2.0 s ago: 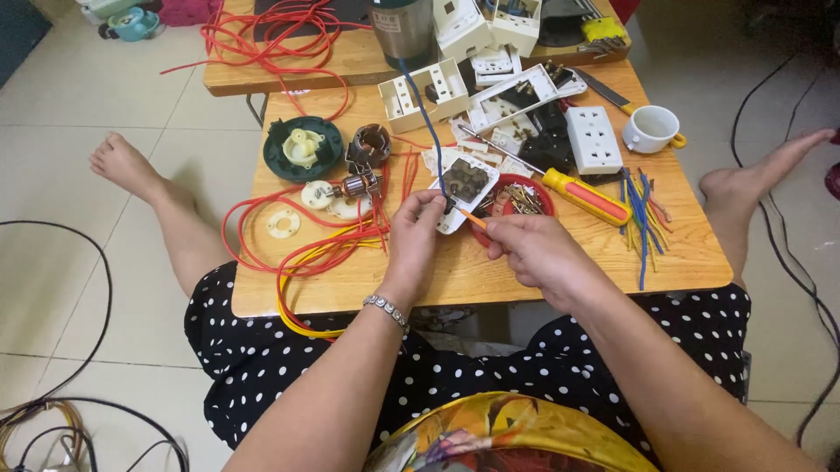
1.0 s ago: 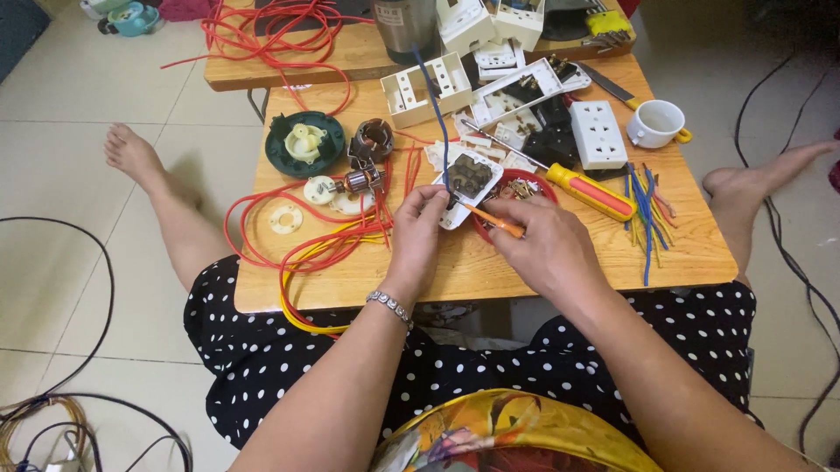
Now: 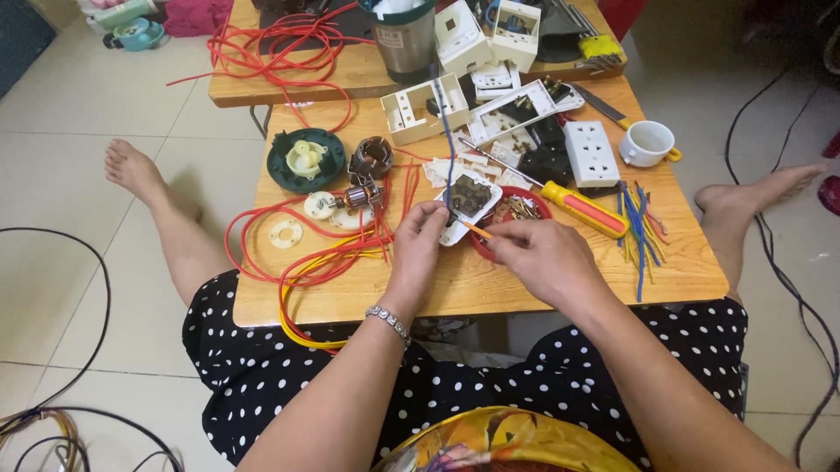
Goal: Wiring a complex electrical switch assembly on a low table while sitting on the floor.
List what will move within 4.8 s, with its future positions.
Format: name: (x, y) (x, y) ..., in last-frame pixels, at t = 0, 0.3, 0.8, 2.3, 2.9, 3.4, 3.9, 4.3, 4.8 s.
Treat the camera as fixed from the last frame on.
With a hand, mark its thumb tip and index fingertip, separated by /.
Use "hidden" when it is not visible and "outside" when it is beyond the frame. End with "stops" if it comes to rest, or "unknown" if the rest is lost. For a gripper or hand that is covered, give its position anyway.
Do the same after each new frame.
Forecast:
white switch plate with dark back: (467, 202) (466, 202) (465, 200) (452, 222) (468, 205) stops
small orange screwdriver: (487, 233) (486, 233) (490, 227) (486, 183) (604, 168) (713, 163) (664, 169) (517, 229) (494, 242)
blue wire piece: (448, 136) (443, 134) (435, 135) (484, 129) (554, 224) (679, 230) (650, 240) stops
left hand: (443, 211)/(448, 206) (443, 212)/(447, 206) (445, 209)/(450, 203) (464, 220)/(456, 214) (462, 218)/(456, 211) (451, 214)/(457, 211) (442, 210)/(456, 206) stops
right hand: (495, 250)/(491, 240) (496, 247)/(487, 233) (505, 240)/(491, 222) (456, 200)/(460, 193) (571, 175)/(565, 152) (675, 196)/(683, 182) (639, 188)/(661, 178) (524, 251)/(519, 231) (496, 263)/(495, 241)

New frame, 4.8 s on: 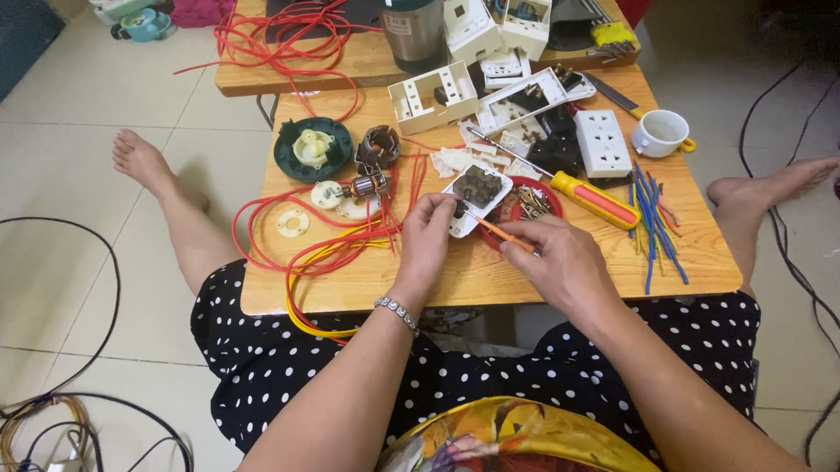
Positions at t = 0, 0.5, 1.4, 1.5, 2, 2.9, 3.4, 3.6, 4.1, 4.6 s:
right hand: (504, 253)/(503, 231) (512, 249)/(506, 228) (509, 249)/(505, 230) (510, 246)/(505, 234) (512, 247)/(517, 242) (511, 245)/(509, 246) (510, 244)/(508, 244) (499, 250)/(504, 238) (507, 253)/(516, 234) (511, 250)/(514, 239)

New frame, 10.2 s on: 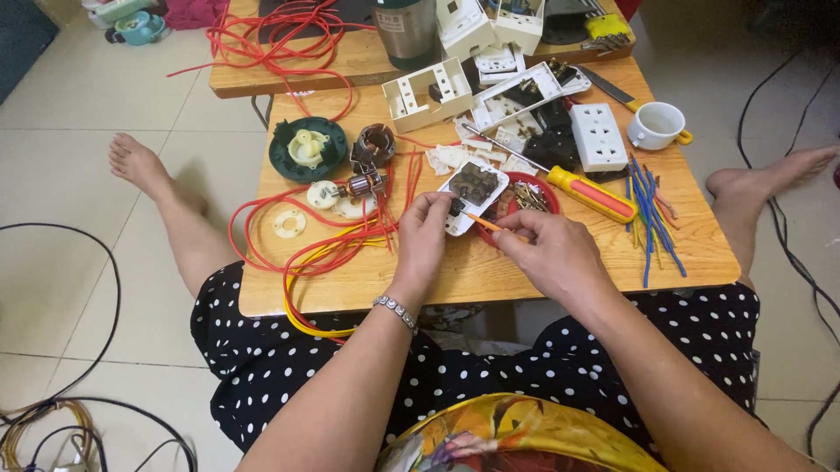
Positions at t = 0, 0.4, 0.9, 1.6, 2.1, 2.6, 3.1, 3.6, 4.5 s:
left hand: (447, 199)/(458, 197) (447, 198)/(458, 197) (448, 199)/(455, 196) (441, 203)/(450, 192) (443, 205)/(449, 195) (448, 204)/(455, 193) (448, 205)/(454, 193) (458, 209)/(456, 195) (464, 208)/(459, 197)

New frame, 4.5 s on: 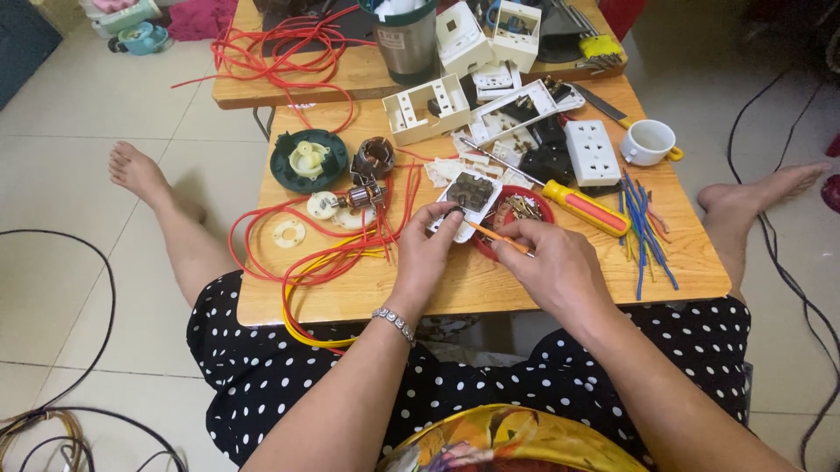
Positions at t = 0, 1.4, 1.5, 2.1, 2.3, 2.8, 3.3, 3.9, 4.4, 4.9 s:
right hand: (498, 248)/(501, 239) (502, 249)/(498, 251) (500, 250)/(498, 251) (499, 261)/(505, 245) (504, 250)/(501, 251) (505, 248)/(501, 257) (504, 246)/(502, 250) (505, 260)/(509, 243) stops

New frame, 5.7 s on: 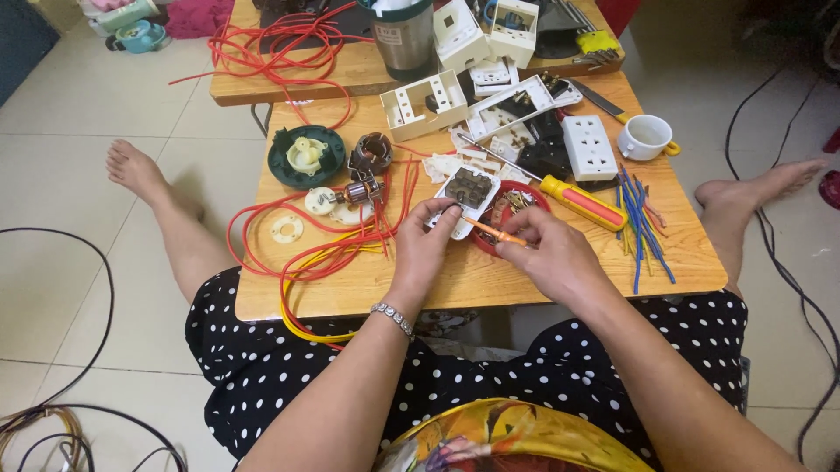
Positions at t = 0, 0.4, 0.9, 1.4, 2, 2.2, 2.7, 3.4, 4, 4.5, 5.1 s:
right hand: (499, 255)/(507, 238) (500, 257)/(507, 241) (499, 254)/(506, 241) (501, 251)/(507, 235) (499, 251)/(492, 231) (501, 246)/(491, 224) (499, 245)/(490, 226) (495, 249)/(492, 229) (489, 249)/(484, 230) stops

